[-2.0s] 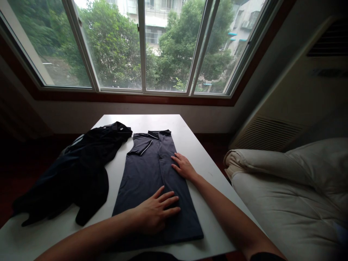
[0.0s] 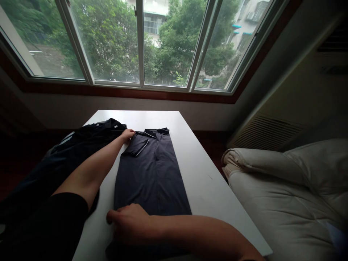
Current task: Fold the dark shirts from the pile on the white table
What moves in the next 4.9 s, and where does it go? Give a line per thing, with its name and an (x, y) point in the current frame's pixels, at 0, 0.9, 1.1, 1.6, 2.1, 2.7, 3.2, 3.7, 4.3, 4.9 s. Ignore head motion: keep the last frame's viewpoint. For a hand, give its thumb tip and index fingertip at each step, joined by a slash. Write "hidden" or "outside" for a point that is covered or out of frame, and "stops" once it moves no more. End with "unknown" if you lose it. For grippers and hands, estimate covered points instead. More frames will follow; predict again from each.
gray-blue shirt with white trim: (151, 181) (161, 184) (162, 184) (161, 183) (161, 183) (161, 183) (161, 183) (161, 183) (160, 181) (161, 180)
left hand: (138, 136)/(136, 134) (156, 135)/(156, 134) (155, 137)/(157, 131) (152, 143)/(152, 136) (154, 138)/(153, 132) (153, 153)/(154, 145) (157, 189)/(164, 175) outside/(159, 252) (140, 247)/(155, 216) (144, 227)/(157, 219)
right hand: (114, 236)/(109, 226) (148, 244)/(148, 239) (151, 249)/(150, 244) (146, 233)/(144, 223) (150, 247)/(142, 221) (200, 221)/(188, 220) (197, 228)/(182, 215) (197, 230)/(178, 220) (189, 226)/(182, 219) (190, 226)/(182, 221)

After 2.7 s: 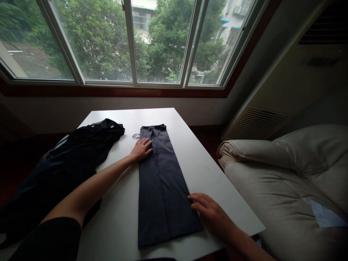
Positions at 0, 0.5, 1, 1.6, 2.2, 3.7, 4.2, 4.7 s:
gray-blue shirt with white trim: (163, 178) (163, 178) (163, 178) (161, 176) (162, 175) (163, 188) (171, 201) (162, 186)
left hand: (152, 150)/(153, 142) (159, 184)/(164, 170) outside/(166, 240) (147, 239)/(159, 209) (150, 220)/(162, 211) (148, 258)/outside unknown
right hand: (202, 209)/(191, 209) (199, 216)/(185, 205) (200, 218)/(182, 210) (192, 214)/(185, 208) (193, 214)/(185, 210) (199, 235)/(193, 237) (198, 169)/(191, 172) (174, 154)/(174, 155)

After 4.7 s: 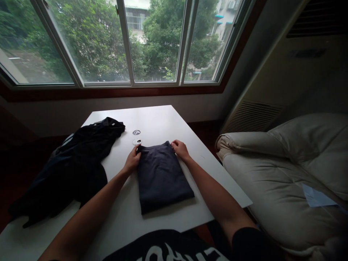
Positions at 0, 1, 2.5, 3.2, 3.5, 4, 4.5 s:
gray-blue shirt with white trim: (162, 176) (162, 177) (164, 156) (167, 156) (169, 148) (177, 131) (177, 129)
left hand: (143, 153)/(142, 145) (153, 164)/(154, 154) (161, 180)/(161, 162) (150, 164)/(150, 152) stops
right hand: (171, 145)/(171, 146) (158, 157)/(157, 150) (173, 168)/(175, 155) (161, 175)/(161, 162) (162, 164)/(163, 154) (172, 141)/(173, 135) (172, 141)/(176, 135)

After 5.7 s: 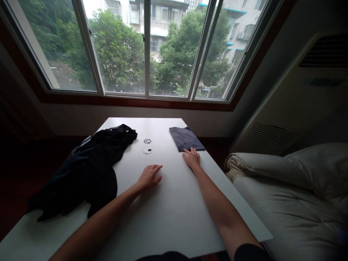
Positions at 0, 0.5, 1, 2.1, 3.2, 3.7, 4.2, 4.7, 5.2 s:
black polo shirt: (91, 169) (91, 169) (89, 172) (143, 181) (151, 192) (145, 190) stops
left hand: (161, 177)/(163, 167) (119, 152)/(116, 146) (109, 152)/(110, 151) (133, 162)/(133, 157) (143, 170)/(145, 163) (113, 155)/(116, 153) (117, 157)/(117, 156) (120, 157)/(119, 156) (120, 158)/(120, 157)
right hand: (184, 153)/(185, 149) (175, 155)/(173, 155) (163, 162)/(162, 163) (165, 161)/(165, 153) (179, 155)/(180, 153) (182, 154)/(181, 153) (178, 155)/(176, 154) stops

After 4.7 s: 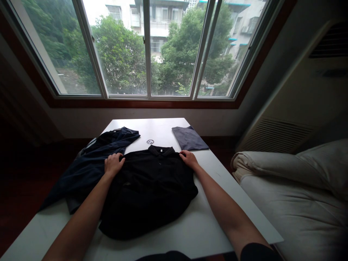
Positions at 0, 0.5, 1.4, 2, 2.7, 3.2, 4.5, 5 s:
right hand: (181, 155)/(179, 154) (180, 155)/(179, 154) (180, 155)/(179, 154) (180, 155)/(179, 154) (180, 155)/(179, 154) (180, 155)/(179, 154) (176, 153)/(175, 148) (187, 150)/(186, 148)

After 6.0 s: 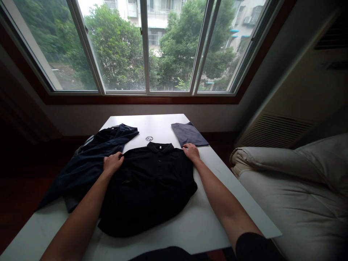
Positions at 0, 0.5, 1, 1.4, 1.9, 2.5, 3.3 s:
left hand: (123, 156)/(123, 156) (123, 156)/(123, 156) (123, 157)/(123, 156) (124, 157)/(123, 156) (123, 156)/(123, 156) (123, 156)/(123, 156) (118, 152)/(118, 151)

